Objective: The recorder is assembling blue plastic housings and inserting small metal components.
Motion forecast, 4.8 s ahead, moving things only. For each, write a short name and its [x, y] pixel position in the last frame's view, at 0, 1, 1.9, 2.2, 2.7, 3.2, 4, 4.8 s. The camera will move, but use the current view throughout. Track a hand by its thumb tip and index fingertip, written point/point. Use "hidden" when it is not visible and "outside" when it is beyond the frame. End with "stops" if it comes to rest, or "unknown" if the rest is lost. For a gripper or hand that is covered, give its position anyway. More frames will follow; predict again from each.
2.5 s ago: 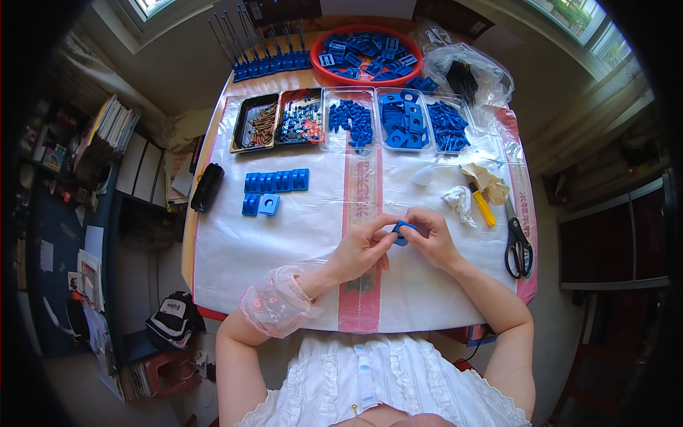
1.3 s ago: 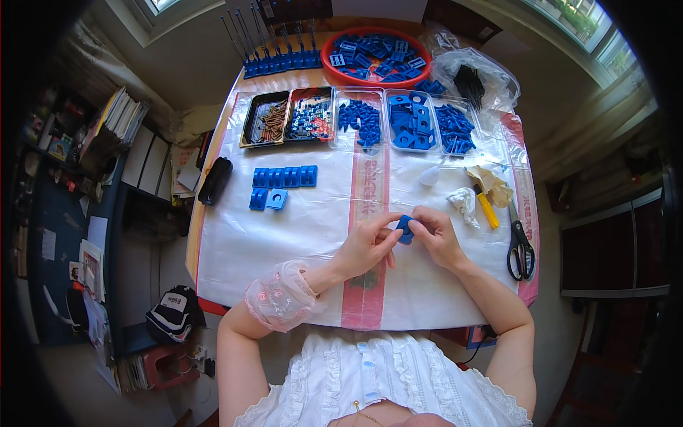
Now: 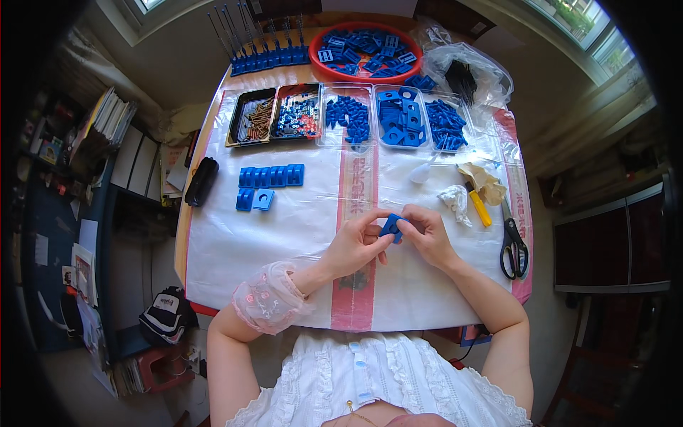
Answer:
blue plastic housing: [392, 227] [392, 230] [392, 230] [393, 230] [393, 228] [392, 230] [393, 225] [340, 244]
left hand: [391, 238]/[397, 214] [389, 242]/[395, 220] [393, 240]/[395, 221] [390, 235]/[395, 220] [389, 233]/[394, 216] [391, 238]/[396, 216] [387, 230]/[393, 211] [340, 254]/[344, 235]
right hand: [398, 223]/[399, 230] [397, 225]/[399, 232] [398, 224]/[401, 231] [399, 223]/[401, 230] [399, 221]/[402, 229] [398, 223]/[401, 229] [412, 211]/[406, 229] [410, 208]/[396, 222]

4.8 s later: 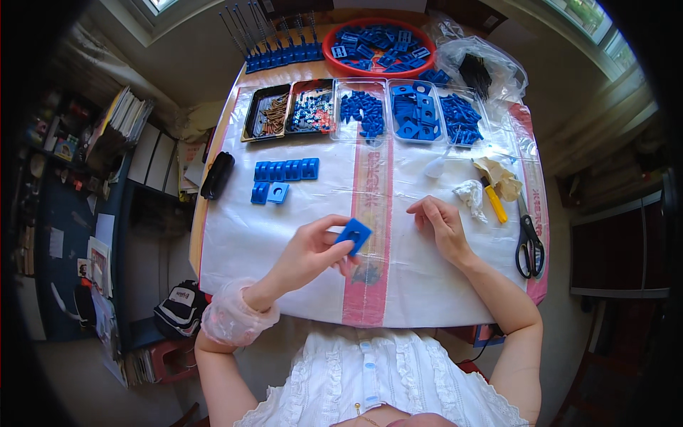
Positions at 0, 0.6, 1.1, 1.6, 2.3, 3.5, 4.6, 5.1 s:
blue plastic housing: [353, 236] [324, 211] [305, 195] [305, 195] [305, 195] [305, 195] [305, 195] [298, 192]
left hand: [353, 246]/[358, 228] [295, 202]/[299, 191] [269, 202]/[275, 182] [273, 198]/[280, 187] [279, 188]/[280, 195] [273, 213]/[273, 192] [299, 213]/[296, 186] [294, 203]/[286, 178]
right hand: [425, 202]/[411, 216] [417, 206]/[408, 218] [417, 209]/[409, 220] [415, 211]/[408, 221] [415, 213]/[410, 222] stops

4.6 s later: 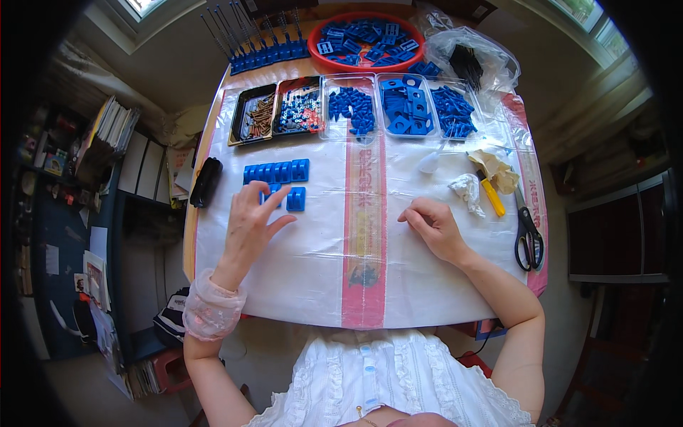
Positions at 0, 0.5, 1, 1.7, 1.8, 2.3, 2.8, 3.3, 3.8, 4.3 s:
left hand: [291, 217]/[286, 190] [285, 207]/[275, 182] outside outside outside outside outside outside outside outside

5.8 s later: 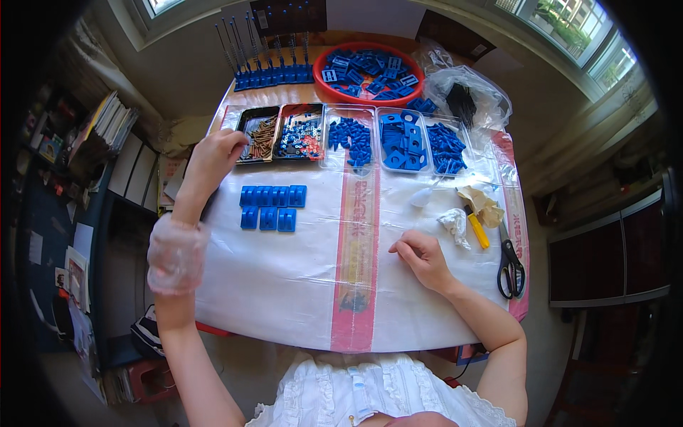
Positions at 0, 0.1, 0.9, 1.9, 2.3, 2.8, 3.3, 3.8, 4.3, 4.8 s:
bunch of brass screws: hidden hidden [259, 144] [355, 216] stops
left hand: [240, 149]/[244, 142] [248, 147]/[253, 138] [255, 143]/[256, 136] [345, 216]/[346, 206] [338, 215]/[340, 204] [334, 212]/[336, 204] [333, 215]/[339, 210] [341, 215]/[342, 210] [345, 218]/[342, 215] [348, 223]/[346, 219]

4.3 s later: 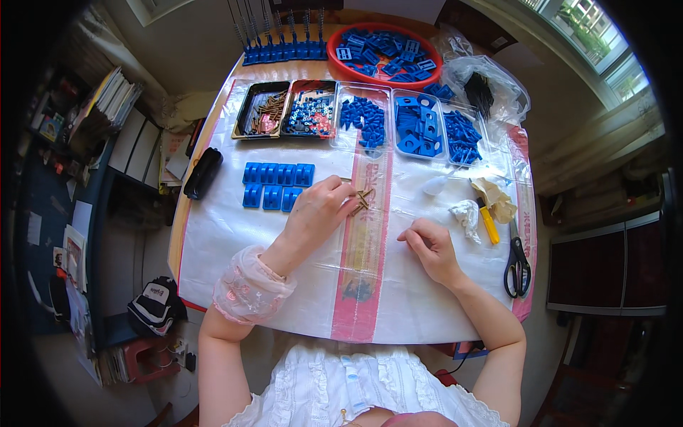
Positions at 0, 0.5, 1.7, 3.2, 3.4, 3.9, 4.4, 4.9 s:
bunch of brass screws: [363, 200] [363, 198] hidden [351, 197] [351, 197] [353, 195] [349, 190] [352, 187]
left hand: [354, 201]/[350, 198] [357, 207]/[355, 202] [369, 202]/[369, 195] [337, 187]/[342, 179] [334, 179]/[334, 182] [346, 185]/[346, 181] [338, 197]/[335, 194] [352, 203]/[340, 202]

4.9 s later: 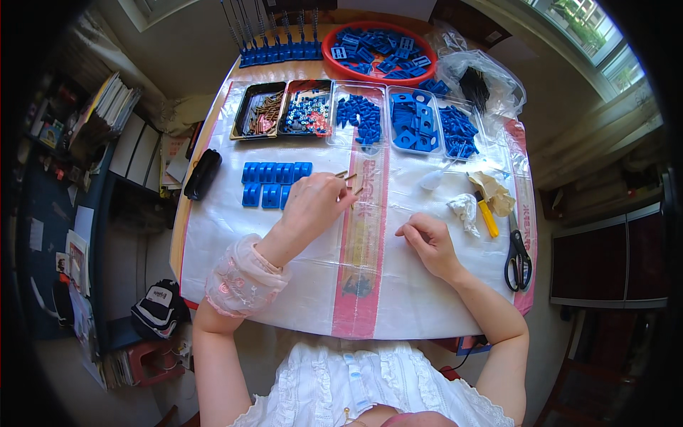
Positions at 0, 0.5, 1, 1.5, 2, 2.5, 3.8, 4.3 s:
left hand: [350, 200]/[339, 199] [320, 179]/[311, 180] [333, 169]/[331, 164] [334, 171]/[333, 168] [317, 146]/[315, 141] [344, 170]/[344, 167] [372, 251]/[370, 246] [368, 242]/[369, 238]
right hand: [407, 230]/[402, 234] [408, 230]/[403, 235] [407, 231]/[403, 235] [407, 230]/[402, 234] [407, 231]/[402, 235] [407, 230]/[402, 234] [488, 180]/[492, 164] [460, 143]/[459, 121]

